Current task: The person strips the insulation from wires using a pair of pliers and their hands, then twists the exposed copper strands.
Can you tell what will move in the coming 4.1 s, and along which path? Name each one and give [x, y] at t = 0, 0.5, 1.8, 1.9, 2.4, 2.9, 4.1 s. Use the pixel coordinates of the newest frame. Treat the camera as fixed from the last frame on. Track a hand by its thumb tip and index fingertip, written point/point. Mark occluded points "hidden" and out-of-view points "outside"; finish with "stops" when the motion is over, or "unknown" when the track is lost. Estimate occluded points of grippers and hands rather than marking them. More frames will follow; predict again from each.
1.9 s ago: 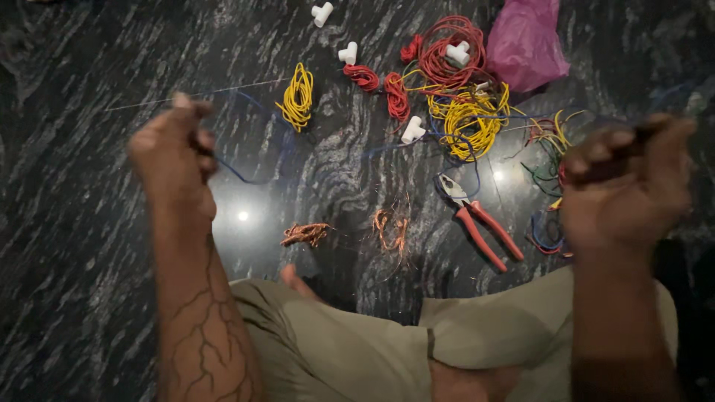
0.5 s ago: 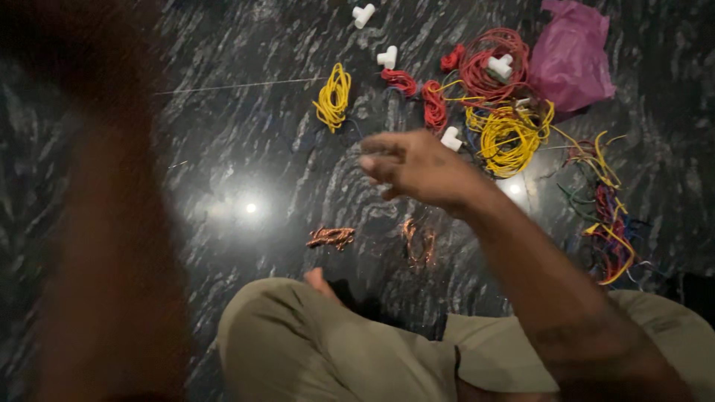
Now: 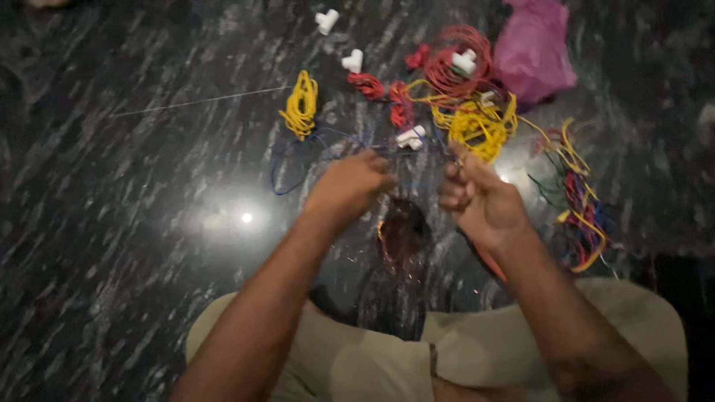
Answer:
red-handled pliers: [483, 252] [483, 252] [474, 230] [480, 236] [463, 233] [463, 231] [467, 244]
long blue wire: [335, 145] [318, 145] [301, 185] [302, 189] [310, 189] stops
left hand: [377, 189]/[389, 187] [279, 142]/[280, 140] [380, 186]/[392, 170] [384, 189]/[392, 173] [418, 186]/[416, 181] [417, 198]/[421, 188] [406, 177]/[406, 172]
right hand: [466, 155]/[446, 138] [534, 129]/[524, 127] [466, 244]/[479, 255] [475, 233]/[460, 238] [450, 258]/[441, 251] [442, 253]/[445, 255] [442, 246]/[429, 254]

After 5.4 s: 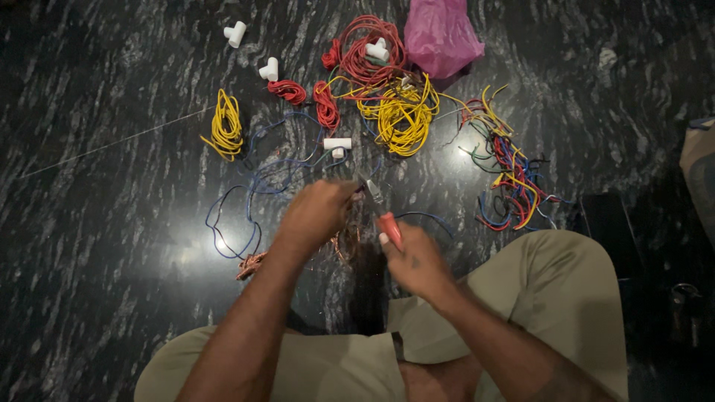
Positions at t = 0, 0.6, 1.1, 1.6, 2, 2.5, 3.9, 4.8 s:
red-handled pliers: [387, 221] [416, 215] [390, 219] [394, 222] [383, 223] [388, 232] [391, 223] [412, 207]
long blue wire: [248, 201] [235, 208] [246, 211] [247, 210] [248, 210] [245, 212] [242, 214] [229, 214]
left hand: [348, 200]/[354, 192] [335, 190]/[336, 186] [348, 178]/[344, 178] [352, 191]/[351, 185] [358, 194]/[358, 188] [352, 199]/[366, 190] [345, 173]/[344, 169] [331, 165]/[329, 157]
right hand: [384, 240]/[383, 227] [406, 215]/[402, 216] [381, 232]/[378, 233] [387, 234]/[382, 237] [376, 235]/[378, 242] [373, 242]/[375, 252] [388, 238]/[384, 244] [402, 206]/[399, 218]

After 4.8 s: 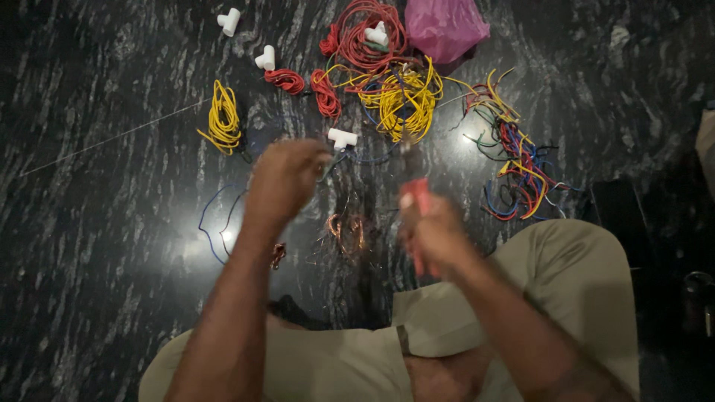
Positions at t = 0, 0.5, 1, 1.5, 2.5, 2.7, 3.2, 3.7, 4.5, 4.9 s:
red-handled pliers: [414, 199] [388, 205] [385, 206] [433, 171] [393, 213] [365, 225] [375, 222] [372, 222] [379, 226] [378, 225]
long blue wire: [229, 210] [231, 213] [231, 213] [288, 133] [202, 246] [204, 247] [208, 243] stops
left hand: [330, 158]/[328, 150] [337, 159]/[334, 155] [346, 167]/[339, 159] [276, 141]/[272, 135] [303, 146]/[298, 140] [319, 158]/[317, 150] [337, 170]/[335, 163] [342, 175]/[340, 167] [348, 183]/[344, 175] [347, 182]/[345, 175]
right hand: [405, 199]/[403, 210] [383, 224]/[381, 212] [380, 223]/[381, 205] [421, 181]/[418, 180] [388, 221]/[376, 220] [366, 237]/[349, 233] [366, 225]/[361, 238] stops

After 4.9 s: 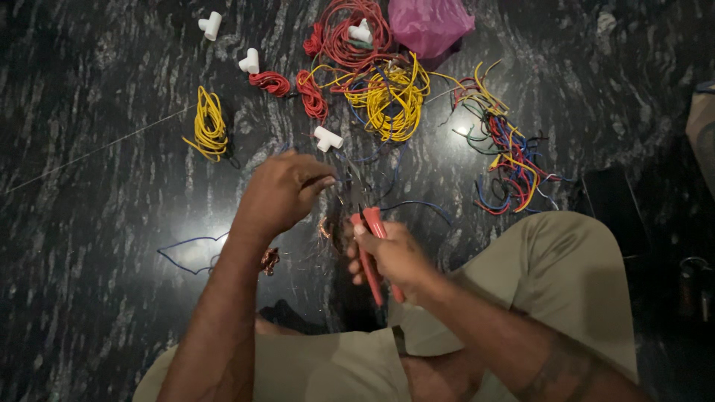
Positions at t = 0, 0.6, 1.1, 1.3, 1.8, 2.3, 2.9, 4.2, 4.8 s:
red-handled pliers: [368, 223] [366, 227] [374, 222] [365, 227] [394, 210] [369, 225] [383, 221] [360, 225] [369, 211]
long blue wire: [197, 248] [195, 247] [194, 248] [194, 249] [195, 247] [197, 248] [196, 266] [229, 155] [227, 188]
left hand: [334, 181]/[331, 174] [332, 182]/[329, 175] [315, 164]/[318, 152] [313, 165]/[315, 132] [317, 167]/[319, 129] [312, 163]/[308, 116] [318, 172]/[317, 157] [311, 146]/[306, 139] [328, 169]/[326, 161]
right hand: [357, 225]/[348, 234] [354, 230]/[352, 240] [362, 230]/[356, 235] [357, 246]/[352, 242] [382, 228]/[379, 219] [367, 243]/[361, 248] [371, 225]/[365, 225] [356, 242]/[345, 240] [359, 220]/[353, 209]

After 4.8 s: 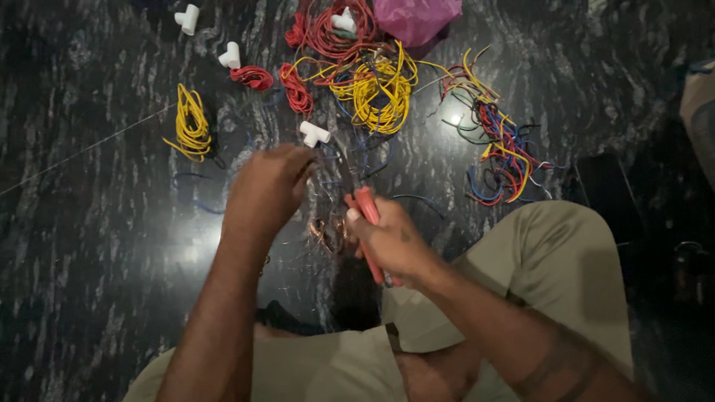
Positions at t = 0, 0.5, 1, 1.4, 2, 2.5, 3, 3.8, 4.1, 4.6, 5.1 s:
red-handled pliers: [361, 207] [379, 191] [366, 195] [363, 196] [361, 201] [362, 200] [365, 205] [412, 179] [388, 180] [383, 181] [416, 186]
long blue wire: [212, 188] [315, 149] [322, 146] [328, 146] [333, 146] [334, 147] [375, 146] [238, 137] [254, 126] [267, 123] [352, 154]
left hand: [317, 164]/[314, 156] [304, 160]/[296, 154] [314, 163]/[314, 152] [319, 165]/[319, 154] [323, 168]/[321, 157] [324, 171]/[322, 160] [314, 167]/[309, 158] [211, 116]/[209, 113] [222, 117]/[221, 116] [237, 120]/[241, 127] [301, 141]/[298, 144]
right hand: [351, 215]/[345, 205] [368, 197]/[362, 197] [358, 209]/[353, 207] [360, 215]/[360, 208] [352, 215]/[356, 212] [357, 217]/[358, 214] [345, 214]/[345, 216] [408, 174]/[399, 174] [376, 184]/[366, 182] [360, 204]/[360, 190] [380, 203]/[373, 169]

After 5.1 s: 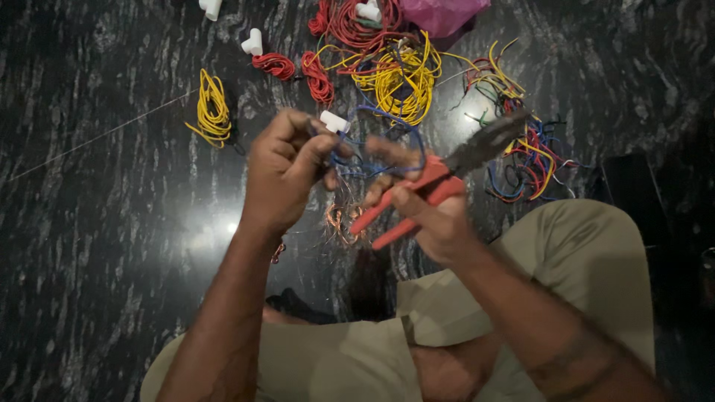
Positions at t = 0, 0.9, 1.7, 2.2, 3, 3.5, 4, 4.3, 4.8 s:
red-handled pliers: [438, 179] [460, 141] [374, 177] [377, 176] [379, 180] [421, 162] [417, 166] [362, 216] [337, 235]
long blue wire: [374, 145] [330, 108] [338, 129] [341, 134] [344, 140] [292, 143] [236, 109] [221, 118] [238, 130]
left hand: [323, 131]/[320, 134] [291, 118]/[290, 119] [329, 134]/[326, 133] [337, 141]/[333, 137] [344, 148]/[338, 143] [310, 140]/[303, 136] [241, 110]/[252, 106] [233, 115]/[242, 109] [251, 126]/[259, 120]
right hand: [401, 194]/[395, 161] [442, 165]/[439, 139] [379, 209]/[370, 199] [380, 204]/[375, 204] [380, 206]/[384, 212] [408, 179]/[419, 198] [410, 184]/[398, 171] [367, 247]/[347, 236] [341, 263]/[326, 259]

